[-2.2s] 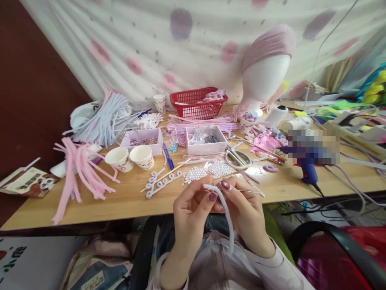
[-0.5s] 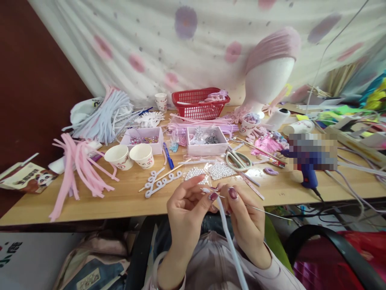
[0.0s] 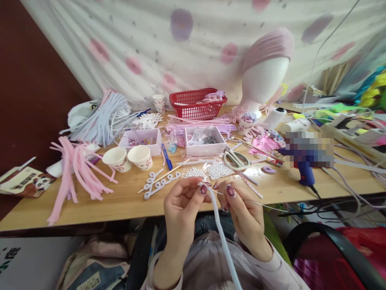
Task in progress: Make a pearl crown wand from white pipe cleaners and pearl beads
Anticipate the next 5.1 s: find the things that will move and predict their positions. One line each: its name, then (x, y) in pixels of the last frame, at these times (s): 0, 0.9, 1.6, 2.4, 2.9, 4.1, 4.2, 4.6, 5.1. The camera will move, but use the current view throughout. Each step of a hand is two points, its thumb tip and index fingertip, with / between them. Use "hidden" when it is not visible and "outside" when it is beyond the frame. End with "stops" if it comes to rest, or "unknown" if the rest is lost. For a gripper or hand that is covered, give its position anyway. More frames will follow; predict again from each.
white pipe cleaner: (221, 230) (224, 232) (225, 228) (213, 172) (199, 160) (194, 162) (199, 160) (187, 157) (193, 157)
thin metal wire: (253, 202) (255, 203) (240, 189) hidden hidden hidden hidden hidden hidden
left hand: (204, 187)/(199, 181) (209, 190)/(203, 182) (208, 180)/(206, 179) (199, 175)/(201, 183) (191, 155)/(193, 161) (181, 160)/(190, 159) (183, 165)/(193, 167) (168, 157)/(174, 157) (171, 169)/(180, 172)
right hand: (231, 188)/(227, 212) (229, 188)/(227, 210) (225, 180)/(224, 198) (222, 173)/(226, 183) (204, 167)/(202, 173) (204, 174)/(206, 183) (212, 155)/(210, 166) (200, 163)/(196, 172) (208, 139)/(202, 150)

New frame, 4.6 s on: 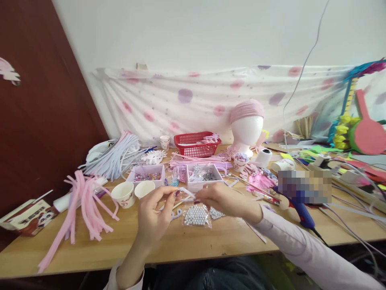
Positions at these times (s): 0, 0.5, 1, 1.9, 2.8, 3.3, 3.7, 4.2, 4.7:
white pipe cleaner: (188, 193) (193, 194) (192, 198) (191, 194) (196, 207) (205, 189) (211, 192) (212, 196) (217, 195)
left hand: (173, 193)/(178, 193) (175, 205)/(183, 208) (175, 204)/(184, 206) (176, 195)/(180, 197) (179, 199)/(186, 201) (197, 208)/(205, 207) (203, 212)/(212, 223) (200, 197)/(206, 205) (202, 209)/(212, 209)
right hand: (200, 199)/(196, 208) (205, 178)/(201, 187) (203, 196)/(205, 206) (204, 201)/(208, 212) (209, 227)/(213, 236) (213, 178)/(218, 187) (220, 179)/(221, 187) (222, 195)/(231, 208) (226, 181)/(230, 191)

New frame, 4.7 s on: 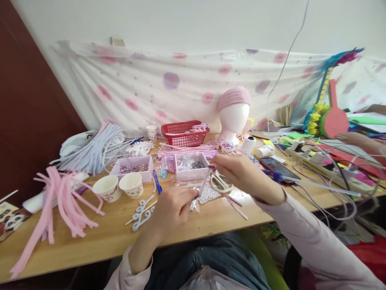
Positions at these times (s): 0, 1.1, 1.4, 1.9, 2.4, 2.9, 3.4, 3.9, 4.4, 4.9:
white pipe cleaner: (204, 182) (199, 181) (197, 180) (202, 149) (206, 122) (204, 129) (206, 130) (201, 126) (213, 132) (207, 126)
left hand: (189, 196)/(200, 195) (183, 193)/(194, 191) (185, 186)/(192, 186) (195, 141)/(195, 150) (202, 121)/(203, 126) (196, 132)/(201, 136) (199, 131)/(204, 135) (194, 125)/(200, 125) (204, 137)/(208, 140) (202, 124)/(202, 128)
right hand: (213, 168)/(216, 177) (202, 168)/(208, 176) (203, 177)/(208, 187) (211, 160)/(204, 163) (213, 128)/(208, 124) (208, 127)/(207, 133) (211, 127)/(209, 132) (204, 131)/(208, 137) (216, 123)/(217, 131) (212, 126)/(213, 133)

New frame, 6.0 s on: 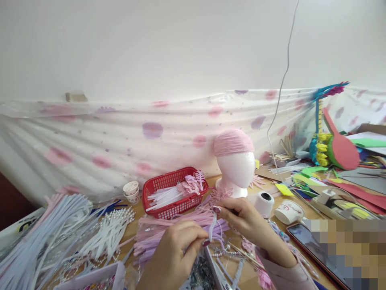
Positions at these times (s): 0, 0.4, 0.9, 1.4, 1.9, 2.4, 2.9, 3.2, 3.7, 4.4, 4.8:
white pipe cleaner: (212, 226) (204, 212) (201, 223) (205, 218) (191, 224) (209, 226) (194, 221) (196, 226) (202, 209) (209, 216) (211, 235)
left hand: (202, 237)/(210, 248) (191, 219)/(196, 230) (187, 222)/(196, 226) (195, 228)/(200, 235) (181, 215)/(190, 216) (191, 235)/(199, 243) (180, 212)/(184, 216) (180, 216)/(190, 218) (190, 227)/(199, 226) (193, 231)/(199, 236) (192, 239)/(197, 251)
right hand: (215, 207)/(229, 221) (213, 205)/(220, 219) (208, 231)/(215, 245) (214, 208)/(216, 219) (199, 253)/(213, 266) (218, 211)/(222, 221) (203, 243)/(215, 258) (202, 253)/(215, 264) (215, 205)/(220, 217) (219, 215)/(223, 227) (222, 227)/(225, 233)

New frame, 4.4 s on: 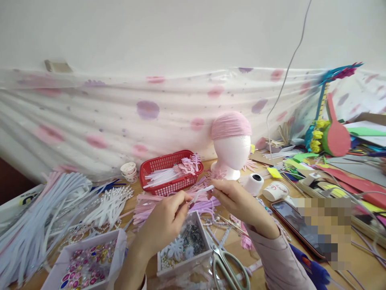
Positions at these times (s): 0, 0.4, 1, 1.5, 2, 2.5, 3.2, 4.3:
white pipe cleaner: (202, 191) (203, 207) (199, 194) (192, 188) (196, 205) (197, 190) (194, 199) (200, 200)
left hand: (187, 203)/(192, 207) (186, 210)/(190, 219) (185, 201)/(191, 207) (177, 188)/(181, 191) (183, 205)/(191, 211) (187, 203)/(192, 211) (181, 199)/(188, 202) (180, 205)/(192, 209)
right hand: (211, 190)/(215, 201) (213, 201)/(216, 205) (212, 182)/(215, 192) (209, 195)/(203, 199) (203, 214)/(209, 224) (207, 176)/(210, 189) (206, 208)/(216, 221) (210, 200)/(219, 215)

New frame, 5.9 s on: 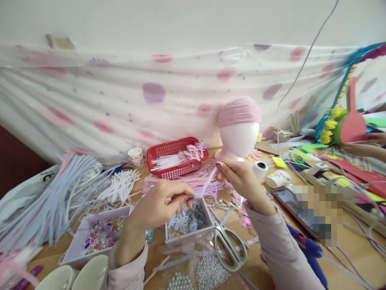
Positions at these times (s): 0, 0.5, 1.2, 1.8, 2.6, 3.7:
white pipe cleaner: (208, 181) (193, 173) (198, 174) (207, 189) (206, 176) (205, 175)
left hand: (185, 193)/(193, 200) (177, 173)/(181, 172) (186, 181)/(190, 191) (185, 195)/(191, 204) (187, 184)/(197, 183) (186, 189)/(196, 188)
right hand: (218, 164)/(222, 179) (206, 184)/(211, 196) (209, 167)/(212, 178) (221, 169)/(227, 185) (220, 177)/(224, 192) (218, 158)/(224, 174)

